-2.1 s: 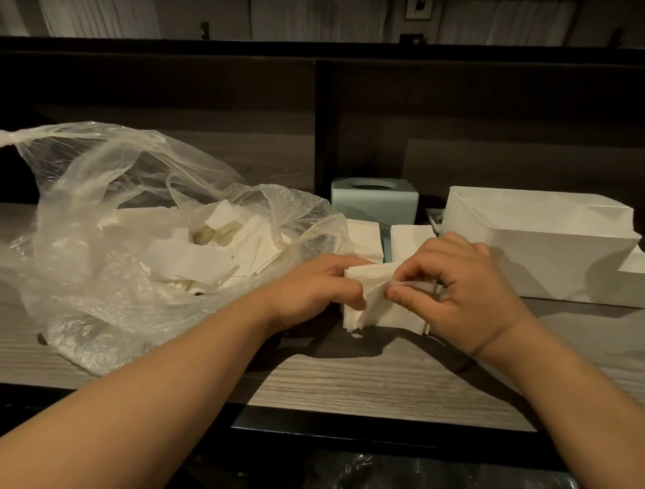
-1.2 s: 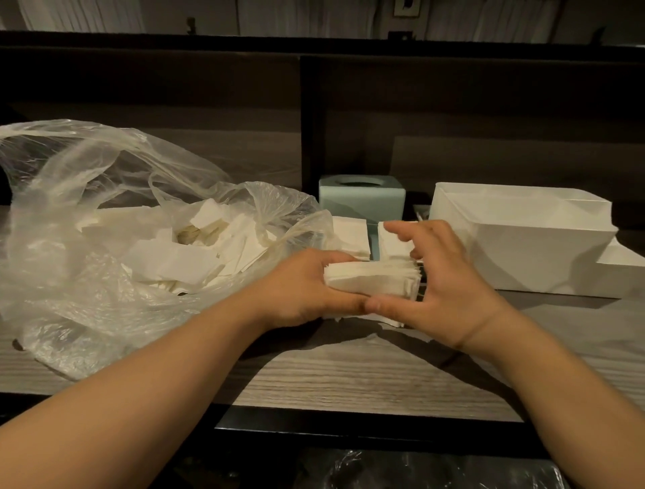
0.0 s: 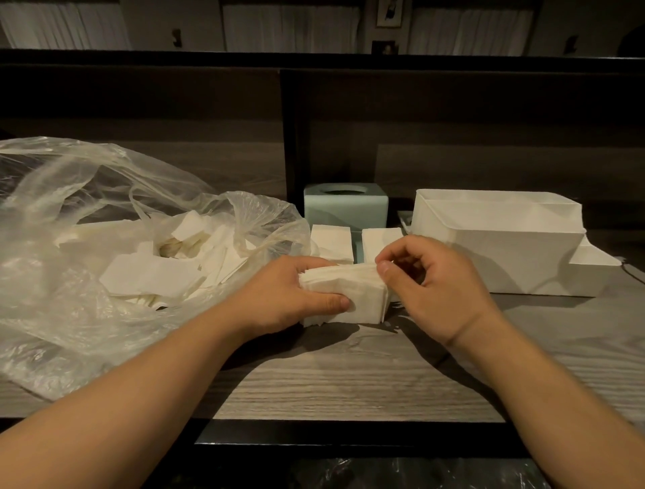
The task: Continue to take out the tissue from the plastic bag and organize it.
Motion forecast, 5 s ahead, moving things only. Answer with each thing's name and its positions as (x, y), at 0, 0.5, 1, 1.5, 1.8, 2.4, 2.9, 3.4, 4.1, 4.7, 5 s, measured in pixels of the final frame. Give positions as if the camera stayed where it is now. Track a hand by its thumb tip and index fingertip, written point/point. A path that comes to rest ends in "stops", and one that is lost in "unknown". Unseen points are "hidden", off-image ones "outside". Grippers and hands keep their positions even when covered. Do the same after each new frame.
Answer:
thick stack of white tissues: (346, 293) (349, 295) (347, 301) (346, 293) (346, 295) (344, 294) (345, 292) (349, 290) (370, 285) (367, 298) (362, 300)
single white tissue: (357, 269) (361, 268) (382, 249) (349, 293) (350, 294) hidden hidden hidden hidden hidden hidden
left hand: (348, 302)/(351, 278) (347, 303)/(352, 276) (350, 299)/(352, 282) (331, 236)/(344, 265) (350, 311)/(350, 279) (347, 299)/(352, 280) (347, 310)/(347, 270) (342, 299)/(349, 276) (360, 293)/(344, 220) (356, 305)/(360, 278) (358, 305)/(362, 283)
right hand: (379, 262)/(374, 260) (390, 245)/(387, 242) (438, 225)/(416, 222) (373, 265)/(373, 271) (368, 270)/(368, 266) (351, 287)/(330, 251) (352, 294)/(372, 283) (360, 292)/(363, 271) (353, 274)/(350, 251) (373, 302)/(374, 270) (375, 297)/(373, 275)

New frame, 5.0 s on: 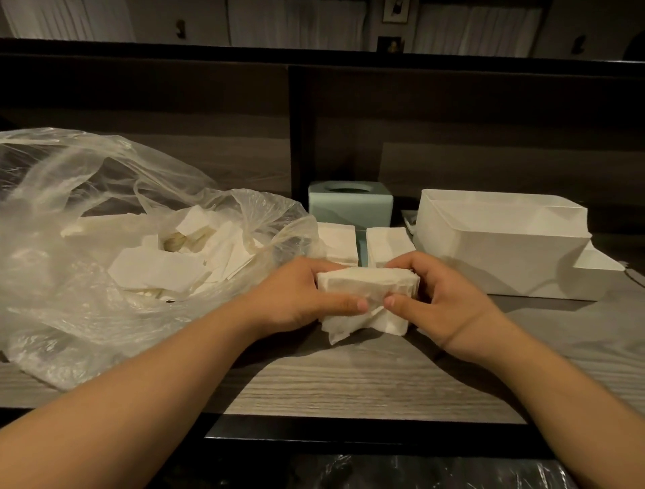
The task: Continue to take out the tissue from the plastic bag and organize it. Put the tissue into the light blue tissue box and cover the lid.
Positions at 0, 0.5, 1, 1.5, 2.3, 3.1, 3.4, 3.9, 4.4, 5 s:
thick stack of white tissues: (367, 299) (360, 293) (361, 298) (363, 298) (380, 238) (339, 221) (339, 232) (339, 232) (344, 231) (336, 230)
left hand: (363, 304)/(367, 282) (363, 310)/(364, 281) (362, 322)/(370, 270) (361, 320)/(370, 278) (362, 250)/(359, 251) (333, 228)/(328, 239) (327, 219)/(315, 209) (317, 189)/(335, 218) (325, 187)/(323, 215) (272, 178)/(280, 199)
right hand: (380, 296)/(379, 275) (381, 291)/(375, 285) (374, 296)/(373, 265) (364, 315)/(374, 256) (384, 223)/(382, 209) (336, 205)/(344, 204) (342, 201)/(358, 191) (342, 217)/(361, 222) (347, 200)/(360, 200) (284, 175)/(281, 171)

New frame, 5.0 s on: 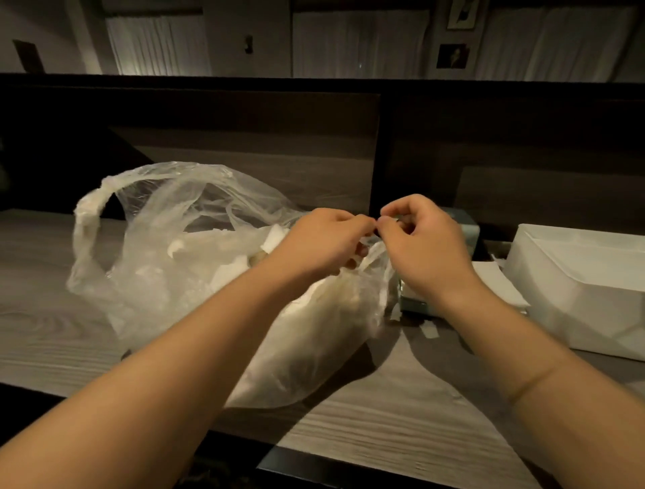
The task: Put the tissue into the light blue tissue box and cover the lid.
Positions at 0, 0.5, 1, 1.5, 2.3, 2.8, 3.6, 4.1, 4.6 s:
small stack of white tissues: hidden hidden (309, 276) (309, 284) (302, 270) (311, 260) (304, 264) (300, 269) (300, 274)
left hand: (375, 215)/(379, 235) (283, 248)/(300, 239) (301, 266)/(310, 260) (288, 263)/(301, 257) (269, 205)/(320, 250) (294, 247)/(315, 252) (288, 226)/(325, 248) stops
right hand: (385, 212)/(382, 207) (306, 260)/(297, 251) (316, 269)/(315, 249) (313, 289)/(294, 260) (310, 241)/(318, 257) (330, 222)/(325, 230) (323, 236)/(322, 231) (321, 223)/(313, 225) (309, 233)/(299, 241)

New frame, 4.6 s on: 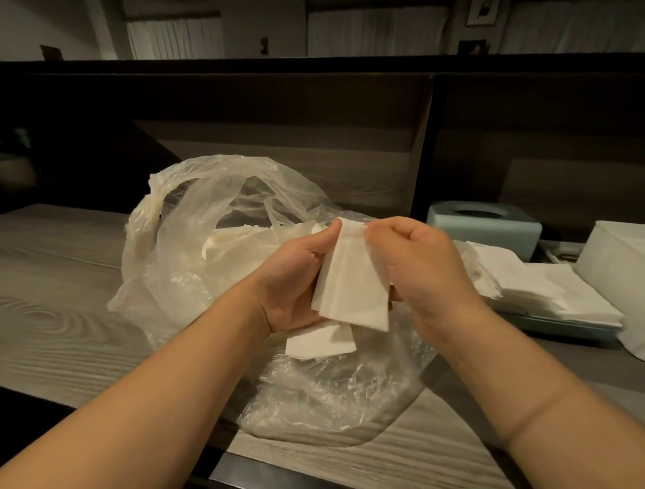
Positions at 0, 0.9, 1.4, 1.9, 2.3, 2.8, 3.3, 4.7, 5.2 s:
small stack of white tissues: (352, 275) (307, 233) (285, 225) (287, 223) (281, 220) (282, 223) (282, 223) (325, 281) (332, 281)
loose bunch of white tissues: (321, 341) (321, 341) (328, 328) (327, 314) (352, 263) (351, 280) (375, 243) (363, 294) (372, 290)
left hand: (342, 221)/(379, 246) (292, 196)/(332, 206) (268, 186)/(306, 191) (270, 185)/(308, 188) (260, 182)/(302, 181) (265, 185)/(305, 186) (265, 185)/(303, 187) (337, 224)/(362, 247) (352, 221)/(382, 258)
right hand: (366, 229)/(356, 237) (371, 243)/(372, 233) (319, 282)/(326, 279) (315, 288)/(328, 282) (357, 251)/(373, 235) (358, 251)/(363, 252) (404, 200)/(405, 196) (364, 254)/(347, 243) (374, 234)/(366, 226)

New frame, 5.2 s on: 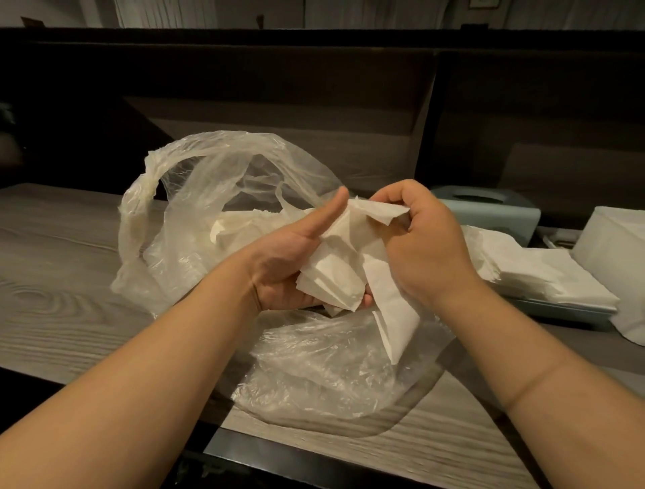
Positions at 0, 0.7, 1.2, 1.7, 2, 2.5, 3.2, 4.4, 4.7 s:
small stack of white tissues: (332, 262) (336, 256) (328, 243) (322, 233) (321, 232) (336, 240) (339, 249) (338, 257) (321, 237)
loose bunch of white tissues: (377, 264) (386, 241) (375, 252) (376, 241) (368, 229) (346, 241) hidden hidden hidden
left hand: (353, 200)/(383, 239) (375, 267)/(386, 253) (361, 256)/(369, 232) (349, 228)/(354, 225) (328, 195)/(352, 208) (324, 183)/(377, 224) (327, 186)/(387, 230) (361, 242)/(387, 256) (331, 201)/(367, 215)
right hand: (375, 215)/(367, 206) (391, 174)/(387, 179) (371, 202)/(369, 208) (390, 196)/(387, 201) (371, 196)/(360, 206) (374, 200)/(369, 209) (373, 200)/(369, 201) (361, 204)/(349, 197) (389, 187)/(380, 180)

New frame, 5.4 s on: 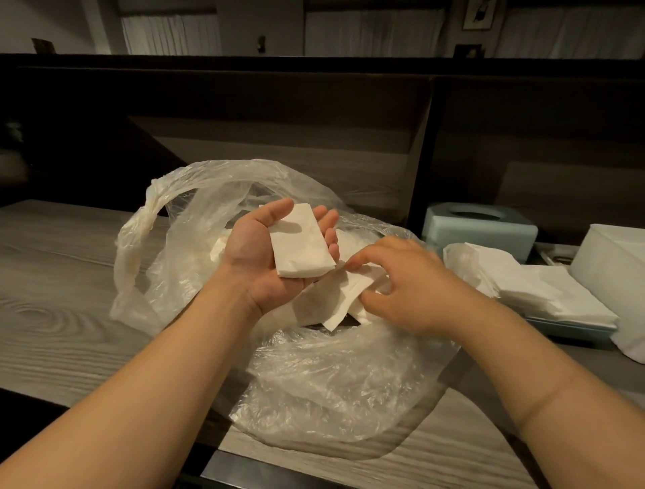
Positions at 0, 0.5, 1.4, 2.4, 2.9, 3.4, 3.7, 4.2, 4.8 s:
small stack of white tissues: (300, 241) (300, 244) (335, 280) (331, 270) (340, 276) (330, 264) (309, 247) stops
folded white tissue: (345, 293) (350, 241) (344, 272) (349, 270) (345, 272) hidden hidden hidden hidden
left hand: (298, 206)/(330, 213) (303, 208)/(333, 219) (344, 209)/(387, 264) (326, 201)/(378, 252) (368, 232)/(395, 261) (352, 240)/(386, 252) (318, 212)/(353, 215) (311, 208)/(342, 215) (312, 208)/(341, 215)
right hand: (358, 290)/(339, 261) (362, 229)/(361, 225) (345, 252)/(347, 227) (348, 238)/(350, 243) (356, 232)/(355, 230) (381, 219)/(370, 213) (357, 260)/(359, 260) (351, 286)/(347, 259) (368, 260)/(363, 268)

